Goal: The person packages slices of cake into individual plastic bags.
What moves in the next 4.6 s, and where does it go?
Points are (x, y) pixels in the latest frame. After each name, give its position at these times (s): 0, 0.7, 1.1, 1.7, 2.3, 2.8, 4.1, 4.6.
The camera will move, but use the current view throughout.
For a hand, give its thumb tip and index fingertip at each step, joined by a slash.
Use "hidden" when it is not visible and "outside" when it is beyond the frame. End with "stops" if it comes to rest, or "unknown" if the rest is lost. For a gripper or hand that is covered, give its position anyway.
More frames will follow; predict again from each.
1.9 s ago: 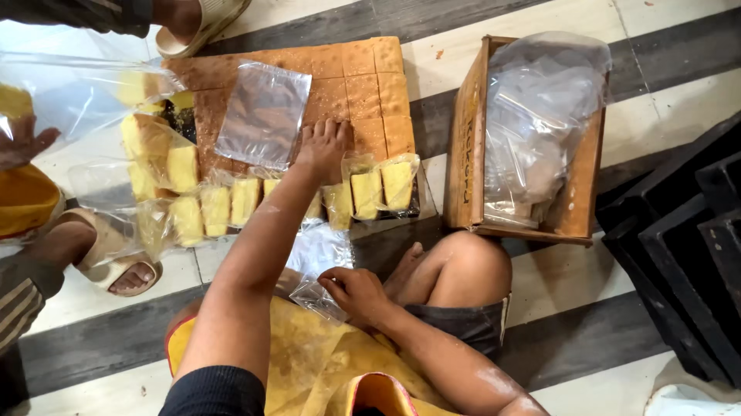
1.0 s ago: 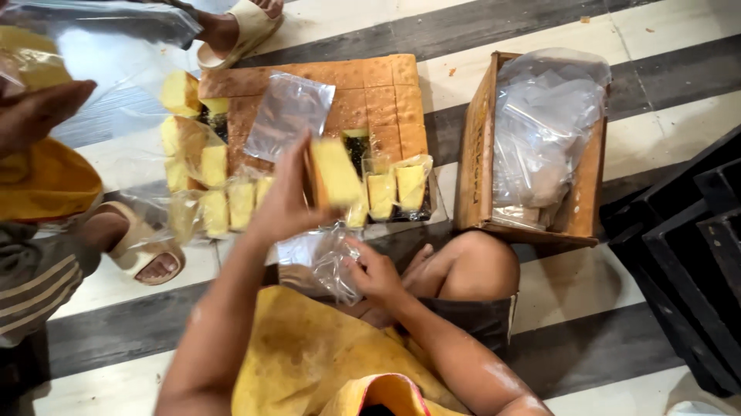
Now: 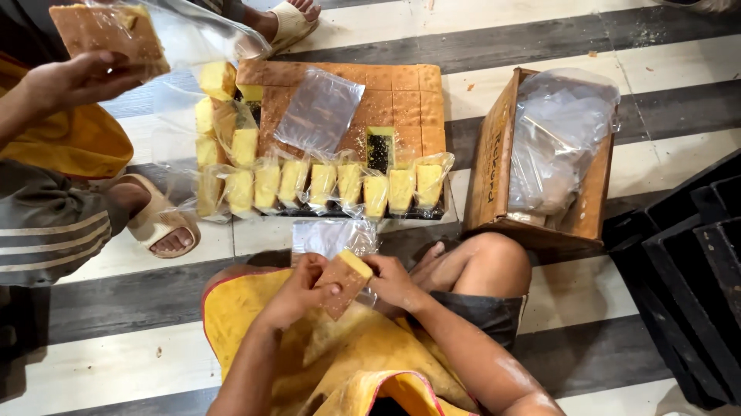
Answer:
yellow sponge cake slice: (344, 283) (350, 267) (351, 258) (335, 251) (335, 240) (351, 241) (372, 150) (372, 150)
clear plastic bag: (361, 272) (361, 249) (360, 243) (338, 241) (337, 236) (352, 243) (370, 143) (370, 143)
left hand: (338, 291)/(330, 265) (349, 286)/(333, 250) (354, 282)/(326, 247) (326, 265)/(331, 255) (327, 248)/(330, 235) (352, 248)/(321, 226) (352, 263)/(345, 252) (331, 261)/(325, 265)
right hand: (360, 274)/(355, 262) (365, 251)/(362, 249) (350, 285)/(343, 278) (357, 273)/(361, 270) (351, 284)/(349, 277) (342, 310)/(342, 303) (359, 265)/(358, 261) (352, 267)/(350, 255)

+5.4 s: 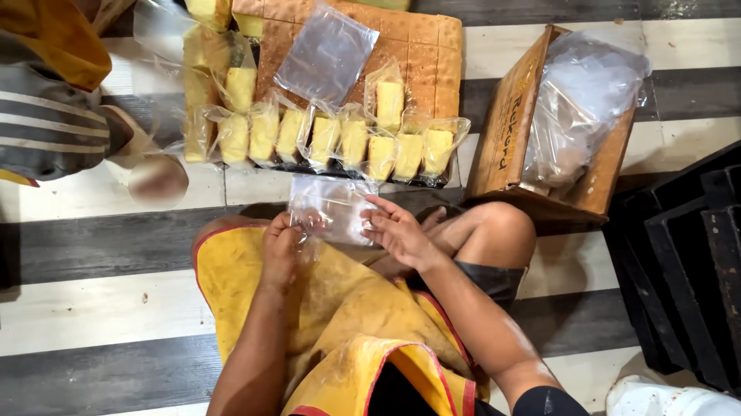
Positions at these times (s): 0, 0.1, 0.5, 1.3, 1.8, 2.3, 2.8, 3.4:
clear plastic bag: (332, 215) (331, 215) (342, 220) (350, 223) (350, 211) (349, 224) (352, 221) (346, 220)
left hand: (300, 229)/(301, 227) (297, 229)/(296, 229) (318, 223)/(313, 221) (334, 235)/(328, 209) (369, 243)/(368, 234) (434, 76)/(447, 69) (434, 123)/(421, 79) (429, 125)/(442, 70)
right hand: (378, 218)/(367, 198) (377, 222)/(365, 205) (371, 219)/(374, 214) (373, 230)/(365, 225) (364, 224)/(361, 218) (360, 213)/(357, 212) stops

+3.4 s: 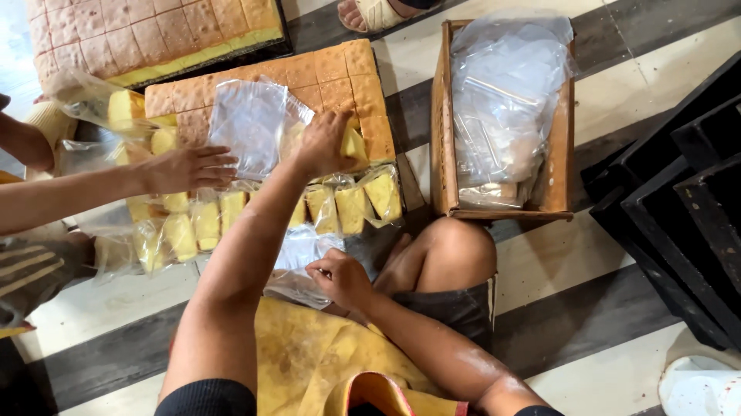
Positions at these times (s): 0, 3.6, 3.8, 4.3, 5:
yellow sponge cake slice: (348, 144) (321, 265) (320, 254) (324, 280) (312, 265)
clear plastic bag: (299, 287) (328, 276) (322, 262) (320, 285) (314, 271)
left hand: (358, 166)/(351, 110) (280, 211)/(283, 207) (320, 270)/(293, 251) (315, 300)/(300, 266) (300, 279)/(288, 263)
right hand: (310, 272)/(308, 269) (343, 335)/(342, 333) (333, 319)/(334, 316) (342, 260)/(336, 249) (319, 333)/(324, 315)

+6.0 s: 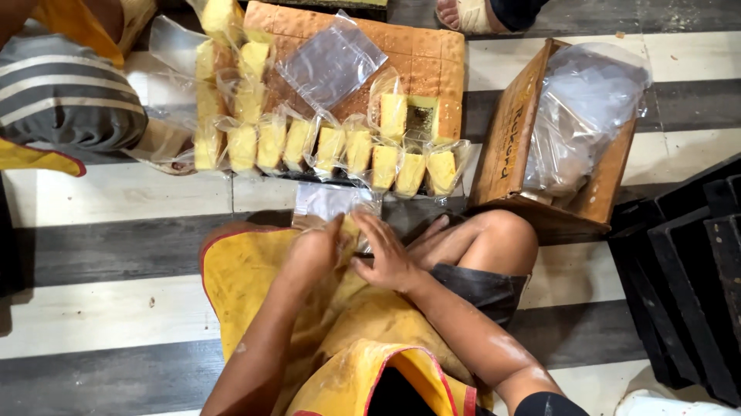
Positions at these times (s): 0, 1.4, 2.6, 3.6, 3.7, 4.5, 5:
yellow sponge cake slice: (346, 235) (408, 129) (413, 133) stops
clear plastic bag: (353, 229) (415, 118) (424, 128) stops
clear plastic bag: hidden (330, 219) (333, 228) (321, 219) (319, 218) (318, 221) (299, 210)
left hand: (339, 240)/(336, 211) (311, 204)/(313, 202) (333, 228)/(332, 216) (291, 196)/(291, 191) (295, 198)/(294, 192) (291, 201)/(299, 191) (283, 208)/(283, 205)
right hand: (351, 260)/(353, 225) (416, 112)/(428, 105) (336, 215)/(339, 209) (336, 223)/(339, 206) (332, 229)/(334, 211) (327, 246)/(329, 237) (351, 217)/(334, 210)

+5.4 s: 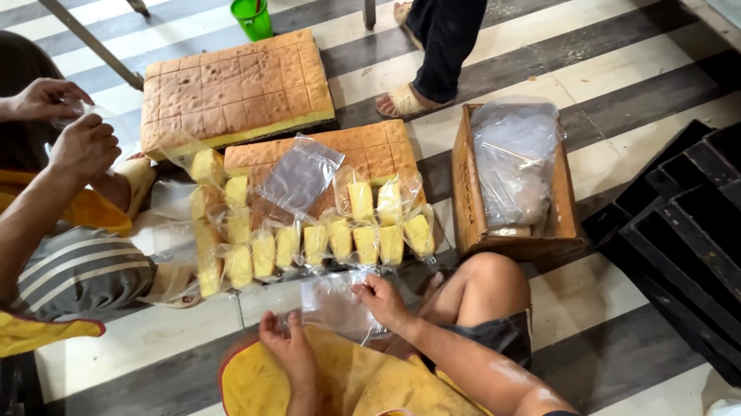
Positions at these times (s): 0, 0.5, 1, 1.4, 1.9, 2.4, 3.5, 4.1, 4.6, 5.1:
yellow sponge cake slice: (410, 188) (410, 188) (410, 188) (410, 188) (410, 188) (410, 188) (410, 188) (401, 196) (421, 156) (289, 325)
left hand: (290, 316)/(270, 314) (349, 325)/(339, 326) (323, 312)/(320, 311) (326, 315)/(327, 303) (356, 332)/(357, 322) (349, 325)/(349, 308) (401, 164)/(393, 165) (411, 202)/(386, 190) (427, 174)/(406, 149) (300, 336)/(275, 313)
right hand: (352, 289)/(356, 294) (337, 310)/(353, 312) (338, 308)/(331, 289) (343, 303)/(333, 292) (343, 298)/(345, 298) (337, 319)/(332, 312) (320, 327)/(321, 320) (317, 336)/(311, 314) (309, 325)/(306, 306) (327, 299)/(328, 295)

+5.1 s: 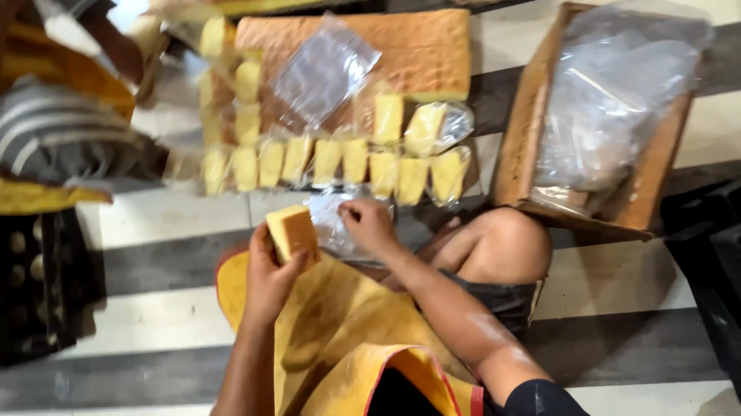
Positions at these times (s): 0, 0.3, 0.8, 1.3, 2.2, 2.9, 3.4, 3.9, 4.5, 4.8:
yellow sponge cake slice: (293, 235) (330, 246) (327, 231) (308, 228) (327, 222) (326, 227) (385, 196) (456, 124) (423, 126) (423, 126)
clear plastic bag: (347, 229) (359, 238) (341, 216) (320, 217) (328, 230) (337, 236) (389, 189) (464, 112) (434, 119) (434, 119)
left hand: (302, 250)/(280, 219) (335, 270)/(312, 231) (324, 244)/(300, 221) (288, 238)/(295, 227) (327, 232)/(300, 218) (320, 242)/(316, 242) (288, 228)/(288, 221) (313, 232)/(314, 228) (309, 227)/(310, 223) (307, 226)/(309, 222)
right hand: (340, 213)/(341, 208) (344, 217)/(347, 213) (320, 257)/(314, 249) (325, 259)/(320, 255) (325, 280)/(323, 277) (347, 247)/(335, 218) (405, 191)/(405, 186) (480, 111)/(482, 112) (433, 129)/(464, 111) (353, 242)/(351, 230)

